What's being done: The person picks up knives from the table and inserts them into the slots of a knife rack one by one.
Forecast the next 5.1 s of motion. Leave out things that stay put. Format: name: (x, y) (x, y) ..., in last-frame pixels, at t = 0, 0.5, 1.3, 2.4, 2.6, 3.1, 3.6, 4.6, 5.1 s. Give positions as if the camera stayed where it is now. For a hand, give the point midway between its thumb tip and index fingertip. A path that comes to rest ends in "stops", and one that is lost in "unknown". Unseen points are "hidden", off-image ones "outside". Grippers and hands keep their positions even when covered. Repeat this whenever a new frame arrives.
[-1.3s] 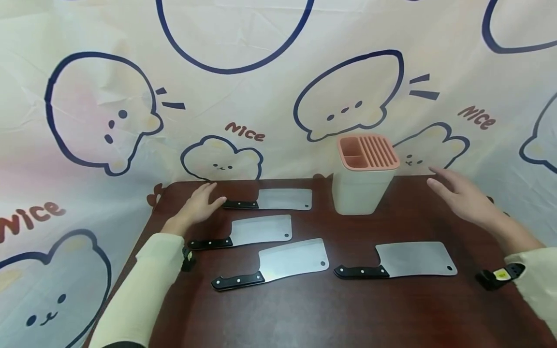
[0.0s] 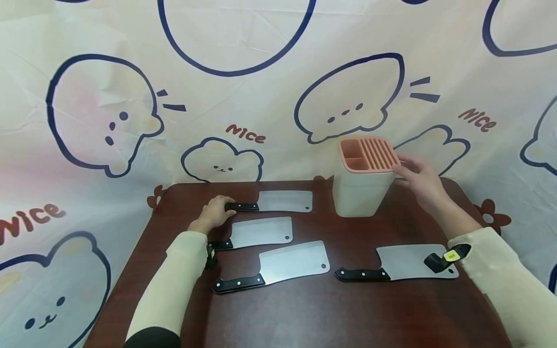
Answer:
black-handled steel cleaver: (270, 203) (269, 203) (266, 193) (273, 179) (271, 178) (263, 179) (274, 175) (318, 169) (319, 174)
left hand: (229, 207) (227, 209) (226, 188) (242, 152) (243, 146) (249, 136) (266, 122) (320, 114) (320, 117)
right hand: (388, 158) (388, 159) (389, 159) (388, 159) (389, 159) (394, 154) (385, 133) (319, 143) (316, 147)

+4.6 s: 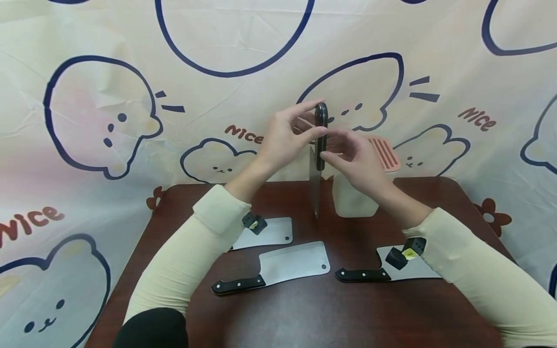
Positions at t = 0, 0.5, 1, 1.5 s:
black-handled steel cleaver: (318, 170) (318, 174) (324, 168) (340, 141)
left hand: (319, 114) (320, 117) (286, 136) (250, 168)
right hand: (318, 143) (315, 147) (323, 140) (347, 109)

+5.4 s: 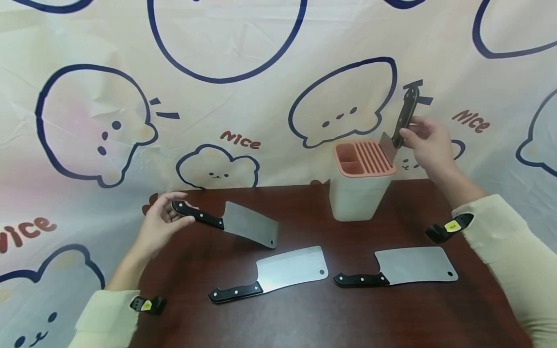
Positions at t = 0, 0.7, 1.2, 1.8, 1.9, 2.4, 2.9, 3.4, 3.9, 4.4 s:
black-handled steel cleaver: (231, 220) (230, 211) (228, 208) (229, 204) (229, 203) (234, 197) (243, 189) (266, 183) (293, 155) (316, 119)
left hand: (185, 207) (196, 181) (201, 169) (205, 166) (205, 165) (213, 155) (228, 143) (254, 133) (282, 96) (307, 51)
right hand: (398, 121) (391, 139) (391, 139) (390, 142) (390, 142) (390, 142) (399, 142) (398, 143) (393, 151) (385, 160)

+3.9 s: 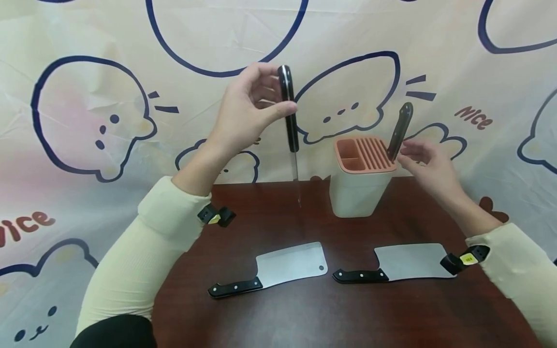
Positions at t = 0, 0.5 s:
black-handled steel cleaver: (294, 151) (318, 115)
left hand: (284, 90) (310, 44)
right hand: (395, 147) (387, 157)

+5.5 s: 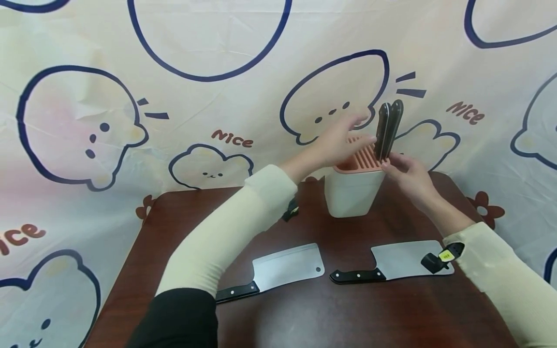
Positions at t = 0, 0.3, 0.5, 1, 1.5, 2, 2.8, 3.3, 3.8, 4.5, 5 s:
black-handled steel cleaver: (266, 275) (266, 275) (266, 275) (266, 275) (266, 275) (266, 275) (266, 275) (268, 273) (264, 265) (260, 247) (259, 236)
left hand: (366, 126) (354, 143) (349, 151) (308, 180) (279, 216) (244, 241) (228, 291) (225, 296) (219, 278) (211, 233) (221, 211)

